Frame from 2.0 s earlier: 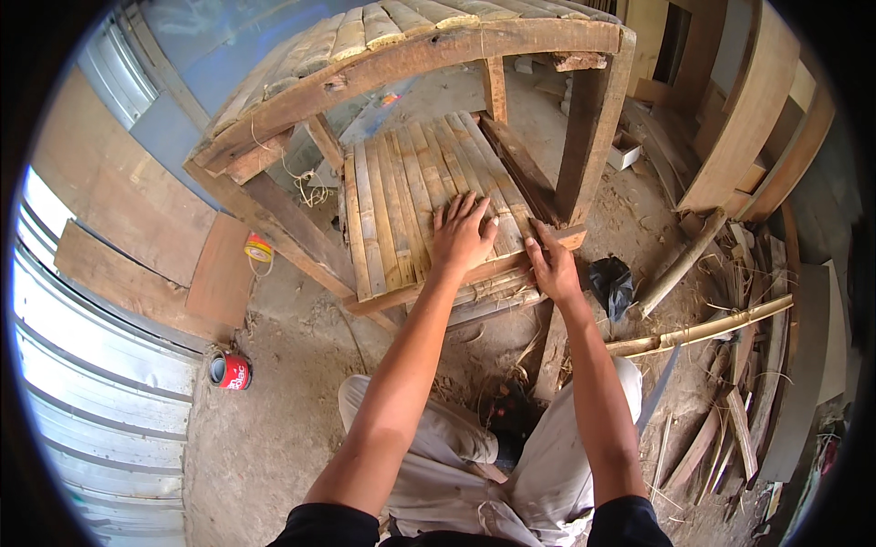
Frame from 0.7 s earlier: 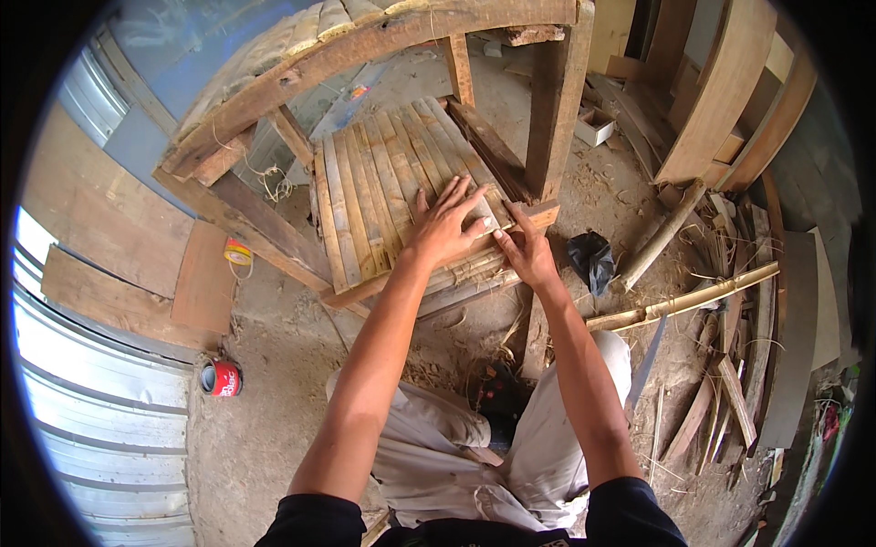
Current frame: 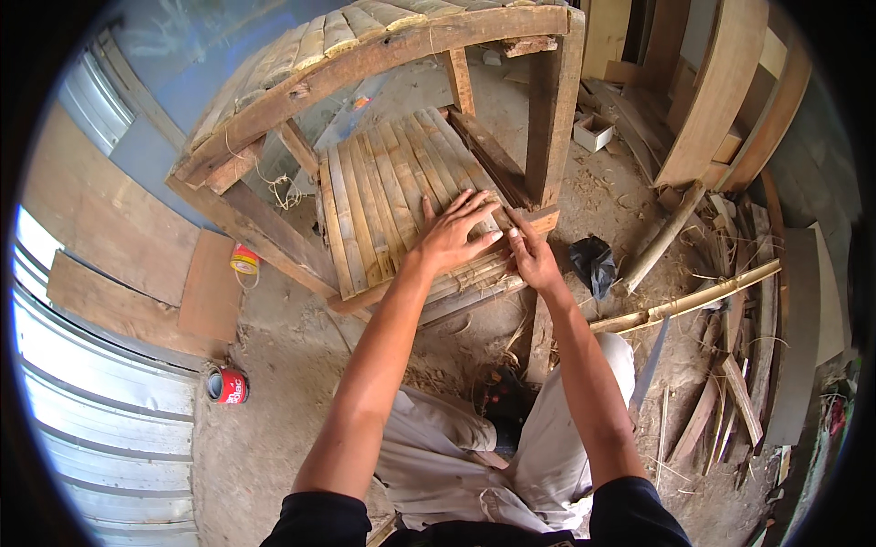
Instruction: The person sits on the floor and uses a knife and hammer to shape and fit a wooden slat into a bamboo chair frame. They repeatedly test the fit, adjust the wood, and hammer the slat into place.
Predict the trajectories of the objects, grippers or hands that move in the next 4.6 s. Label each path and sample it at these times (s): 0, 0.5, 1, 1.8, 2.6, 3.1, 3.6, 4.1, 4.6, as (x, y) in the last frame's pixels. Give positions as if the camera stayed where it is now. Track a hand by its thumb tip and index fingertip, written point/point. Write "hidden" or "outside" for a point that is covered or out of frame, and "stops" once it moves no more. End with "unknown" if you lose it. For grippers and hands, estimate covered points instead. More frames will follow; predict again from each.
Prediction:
black plastic bag: (593, 264) (593, 264) (593, 264) (593, 264) (593, 264) (594, 270) (551, 329) (498, 337) (476, 348)
pale bamboo slat: (471, 165) (471, 166) (472, 167) (488, 187) stops
left hand: (498, 239)/(495, 205) (497, 253)/(495, 205) (495, 251)/(495, 204) (501, 283)/(504, 237) (530, 404)/(530, 379) (515, 400)/(513, 382) (540, 345)/(523, 328) (476, 334)/(471, 321) (457, 339)/(455, 332)
right hand: (509, 231)/(509, 211) (511, 228)/(507, 213) (510, 229)/(507, 213) (573, 305)/(574, 302) (573, 305)/(595, 277) (608, 249)/(610, 246) (580, 296)/(581, 293) (521, 321)/(523, 316) (476, 361)/(473, 352)

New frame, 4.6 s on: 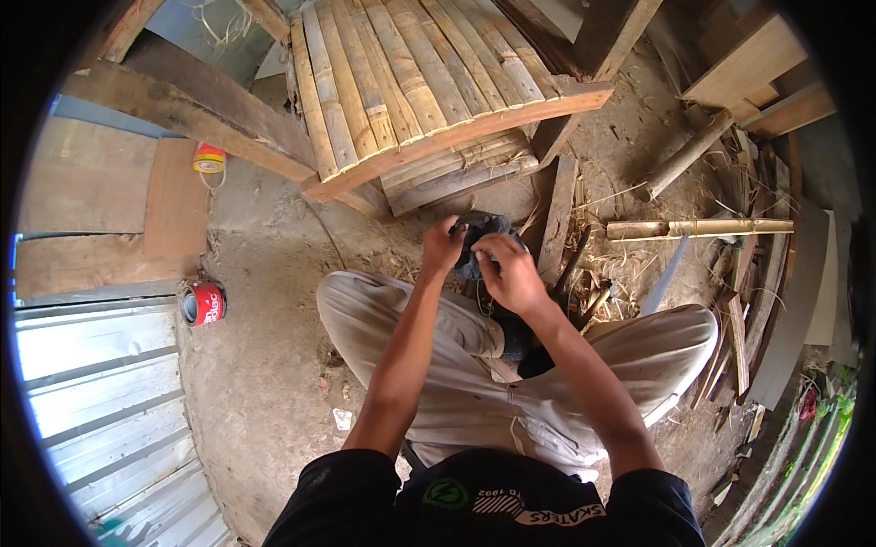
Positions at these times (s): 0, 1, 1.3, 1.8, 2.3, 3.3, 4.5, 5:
black plastic bag: (486, 238) (483, 247) (493, 238) (545, 264) (535, 265) (532, 265) (504, 234) (529, 241)
small nail: hidden hidden hidden hidden hidden hidden (510, 233) (530, 287)
left hand: (461, 225)/(458, 217) (462, 263)/(459, 240) (470, 254)/(467, 227) (529, 272)/(521, 248) (511, 277)/(512, 250) (506, 279)/(509, 253) (474, 234)/(465, 207) (524, 293)/(530, 283)
right hand: (490, 256)/(487, 244) (490, 259)/(492, 251) (508, 259)/(516, 244) (548, 281)/(555, 271) (529, 278)/(532, 258) (530, 273)/(531, 257) (518, 235)/(519, 231) (533, 295)/(535, 289)

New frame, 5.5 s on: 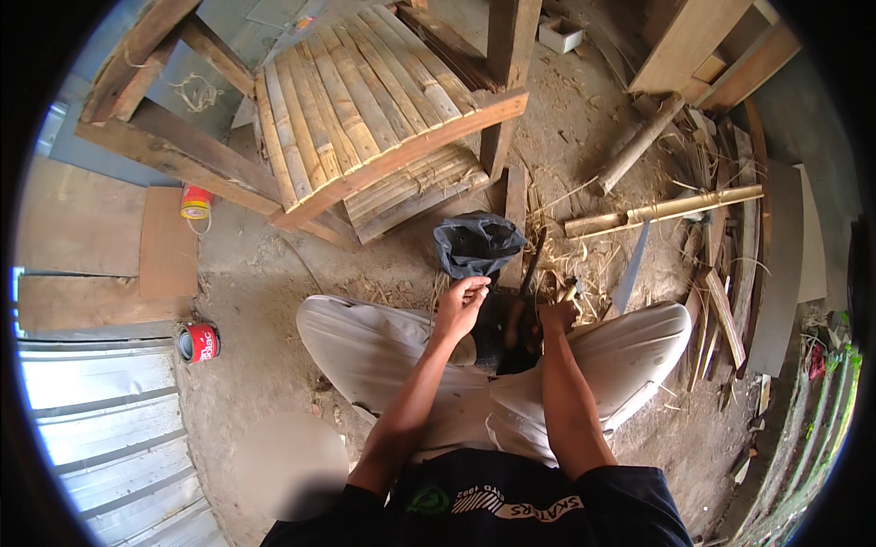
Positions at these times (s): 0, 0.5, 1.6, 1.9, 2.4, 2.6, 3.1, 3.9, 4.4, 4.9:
claw hammer with wooden handle: (563, 297) (563, 269) (550, 268) (554, 174) (507, 106) (507, 96) (500, 111) (504, 111) (537, 113) (516, 116)
small nail: (489, 284) (458, 95) (469, 102) (470, 97) (471, 100) (470, 99) (468, 101) (474, 102) hidden hidden
left hand: (485, 290)/(487, 281) (460, 107)/(457, 101) (467, 106)/(468, 101) (466, 105)/(466, 99) (468, 106)/(467, 101) (467, 106)/(467, 103) (467, 107)/(466, 102) (469, 122)/(459, 89) (470, 125)/(461, 89) (468, 135)/(455, 63)
right hand: (543, 301)/(557, 309) (551, 279)/(555, 285) (538, 281)/(539, 284) (547, 203)/(541, 206) (521, 134)/(532, 138) (522, 132)/(532, 134) (518, 142)/(528, 139) (518, 146)/(529, 137) (522, 150)/(531, 137) (533, 139)/(536, 153)

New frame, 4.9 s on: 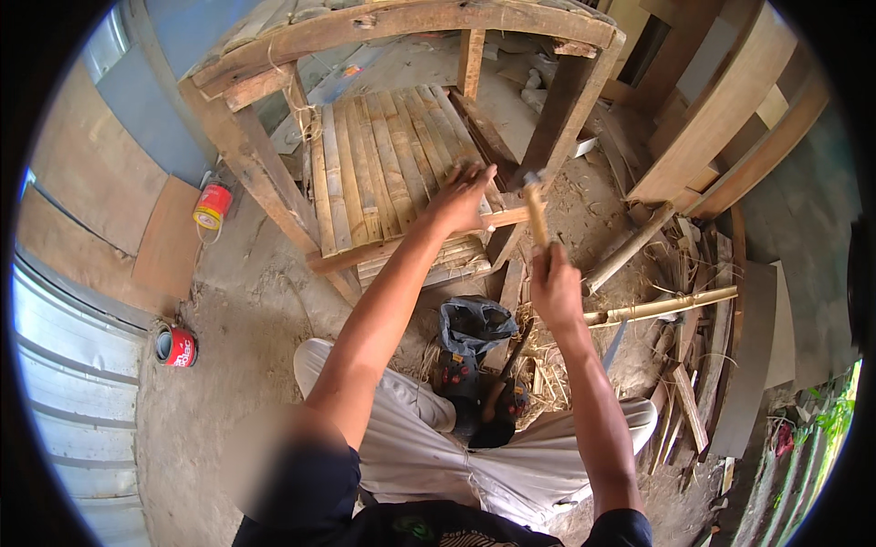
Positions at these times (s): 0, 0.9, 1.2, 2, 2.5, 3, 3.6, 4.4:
wooden chair frame with bamboo slats: (394, 148) (394, 148) (394, 148) (394, 141) (342, 135) (329, 138) (343, 127) (363, 157)
claw hammer with wooden handle: (538, 223) (644, 213) (591, 219) (607, 157) (514, 186) (535, 148) (507, 50) (578, 172)
left hand: (489, 227)/(493, 161) (487, 225)/(474, 150) (488, 221)/(468, 149) (274, 200)/(269, 193) (217, 157)/(213, 167) (434, 168)/(390, 158) (420, 185)/(379, 168) (338, 227)/(324, 197)
right hand: (547, 244)/(546, 255) (589, 245)/(581, 251) (571, 257)/(565, 264) (588, 149)/(574, 150) (477, 187)/(463, 187) (507, 138)/(500, 145) (502, 40)/(483, 38) (567, 158)/(556, 163)

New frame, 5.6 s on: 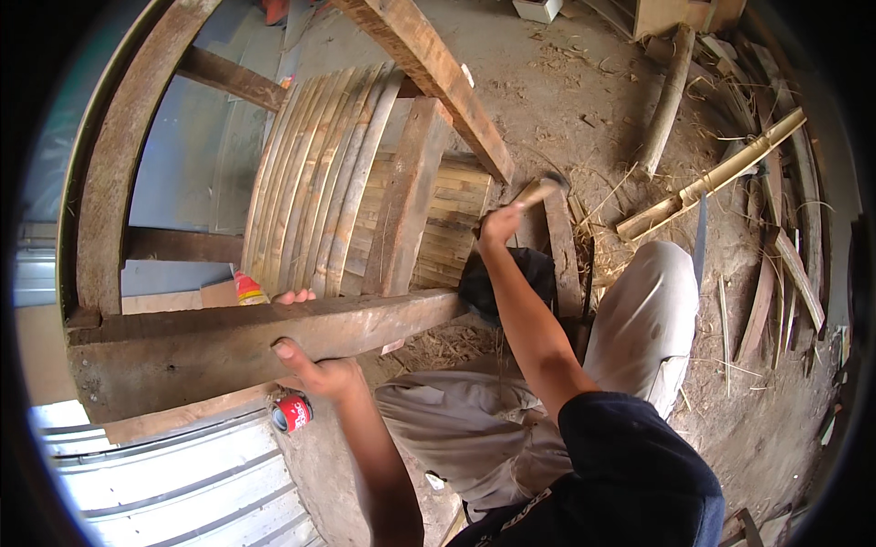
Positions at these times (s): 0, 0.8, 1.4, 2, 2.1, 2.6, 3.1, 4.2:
wooden chair frame with bamboo slats: (308, 191) (304, 193) (309, 190) (325, 148) (317, 148) (320, 141) (324, 153) (321, 179)
claw hammer with wooden handle: (527, 200) (521, 205) (519, 197) outside outside outside (465, 6) (576, 268)
short flat wooden plank: (563, 253) (574, 240) stops
left hand: (274, 346)/(276, 296) (274, 350)/(280, 298) (283, 341)/(284, 290) (316, 315)/(311, 289) (320, 313)/(311, 289) (307, 300)/(301, 283) (231, 286)/(247, 279) (480, 305)/(462, 295)
right hand: (528, 202)/(507, 205) (521, 206)/(503, 213) (518, 194)/(506, 208) outside outside outside (417, 22)/(413, 40) (568, 294)/(581, 282)

